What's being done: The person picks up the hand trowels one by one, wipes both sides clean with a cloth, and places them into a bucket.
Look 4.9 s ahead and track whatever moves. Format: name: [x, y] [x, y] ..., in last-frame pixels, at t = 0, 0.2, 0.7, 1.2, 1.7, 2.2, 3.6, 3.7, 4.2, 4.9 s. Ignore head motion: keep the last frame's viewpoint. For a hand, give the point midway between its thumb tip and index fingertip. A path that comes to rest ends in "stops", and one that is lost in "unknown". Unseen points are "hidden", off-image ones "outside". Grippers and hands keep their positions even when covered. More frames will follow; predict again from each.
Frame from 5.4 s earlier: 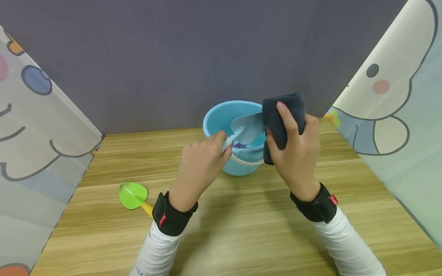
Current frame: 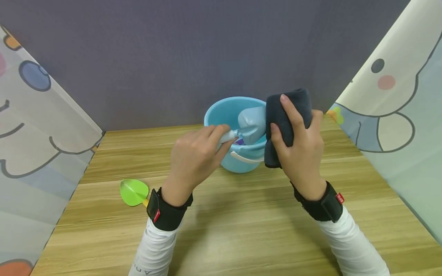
light blue plastic trowel: [242, 132] [241, 132] [239, 129] [237, 127] [235, 128] [231, 121] [236, 137] stops
dark gray folded cloth: [287, 123] [289, 122] [296, 119] [296, 119] [295, 119] [299, 119] [259, 135] stops
left hand: [229, 135] [226, 135] [223, 131] [221, 131] [221, 131] [218, 127] [235, 140] stops
right hand: [282, 110] [285, 108] [294, 103] [293, 103] [293, 104] [297, 103] [249, 130] [250, 130] [251, 128] [253, 127]

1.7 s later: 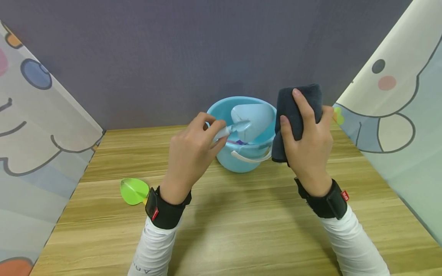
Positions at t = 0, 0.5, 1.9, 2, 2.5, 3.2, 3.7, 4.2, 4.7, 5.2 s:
light blue plastic trowel: [237, 127] [233, 121] [237, 136] [237, 136] [238, 136] [240, 135] [241, 133] [245, 128] [245, 128] [239, 122]
dark gray folded cloth: [297, 119] [301, 118] [261, 135] [261, 135] [263, 134] [263, 133] [265, 132] [275, 127] [282, 123] [293, 119]
left hand: [223, 130] [220, 126] [237, 140] [237, 140] [237, 140] [238, 141] [237, 140] [237, 140] [234, 140] [228, 135]
right hand: [294, 104] [299, 103] [251, 130] [251, 130] [253, 128] [255, 127] [257, 124] [265, 118] [274, 114] [286, 108]

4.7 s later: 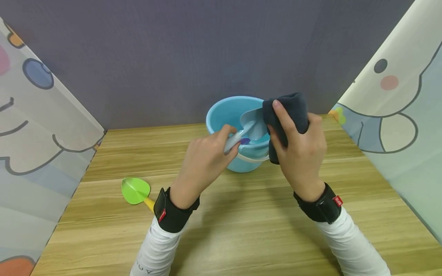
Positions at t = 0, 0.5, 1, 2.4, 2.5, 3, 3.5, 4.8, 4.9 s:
light blue plastic trowel: [247, 127] [241, 122] [239, 119] [246, 142] [247, 142] [239, 145] stops
green trowel with yellow handle: [144, 198] [144, 198] [144, 198] [144, 198] [144, 198] [144, 198] [144, 198] [164, 177] [166, 172]
dark gray folded cloth: [285, 123] [295, 119] [289, 121] [276, 126] [274, 127] [265, 132] [265, 135] [262, 138] [262, 138]
left hand: [236, 140] [229, 134] [227, 129] [245, 133] [246, 132] [216, 130] [145, 189] [157, 191] [157, 187]
right hand: [277, 113] [288, 107] [283, 110] [268, 116] [268, 117] [257, 126] [255, 129] [252, 132] unknown

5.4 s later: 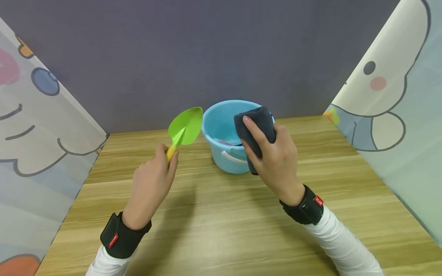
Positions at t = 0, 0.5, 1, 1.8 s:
green trowel with yellow handle: [178, 140] [208, 124] [226, 128] [226, 140]
dark gray folded cloth: [255, 135] [255, 134] [248, 136] [247, 140]
left hand: [167, 156] [197, 140] [221, 143] [221, 152]
right hand: [246, 130] [246, 130] [239, 136] [236, 138]

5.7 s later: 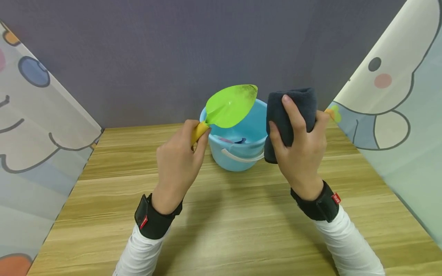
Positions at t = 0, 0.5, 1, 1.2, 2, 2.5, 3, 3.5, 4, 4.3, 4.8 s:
green trowel with yellow handle: [213, 117] [219, 125] [224, 133] [225, 135] [229, 137] [236, 139] [237, 138] [234, 135] [232, 134] [231, 133] [228, 129]
dark gray folded cloth: [289, 120] [244, 143] [245, 142] [247, 142] [252, 141] [262, 136] [272, 131] [282, 124] [288, 120] stops
left hand: [202, 130] [209, 134] [217, 140] [218, 142] [220, 142] [223, 145] [222, 144] [219, 142] [219, 140] [218, 138] [216, 136]
right hand: [281, 111] [234, 141] [233, 141] [236, 139] [240, 136] [252, 127] [265, 119] [277, 110] [284, 104] stops

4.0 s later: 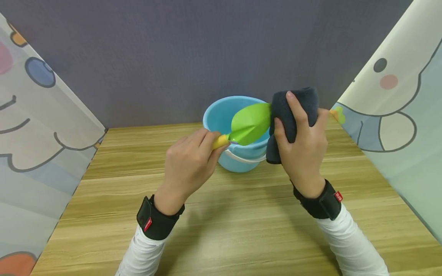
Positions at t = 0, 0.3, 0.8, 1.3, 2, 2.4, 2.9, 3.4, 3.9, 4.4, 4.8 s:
green trowel with yellow handle: [235, 135] [234, 134] [231, 130] [222, 122] [222, 122] [229, 138] [233, 139] [238, 134] [239, 133] [233, 130] [236, 118]
dark gray folded cloth: [292, 121] [295, 119] [295, 120] [294, 120] [269, 134] [252, 140] [256, 138] [264, 133] [275, 128] [280, 122] [286, 121]
left hand: [222, 141] [221, 139] [219, 136] [211, 130] [216, 133] [228, 144] [230, 150] [230, 150] [227, 148] [220, 146] [224, 127]
right hand: [288, 105] [290, 102] [290, 103] [290, 103] [259, 128] [242, 140] [245, 135] [255, 127] [265, 118] [272, 111] [279, 109]

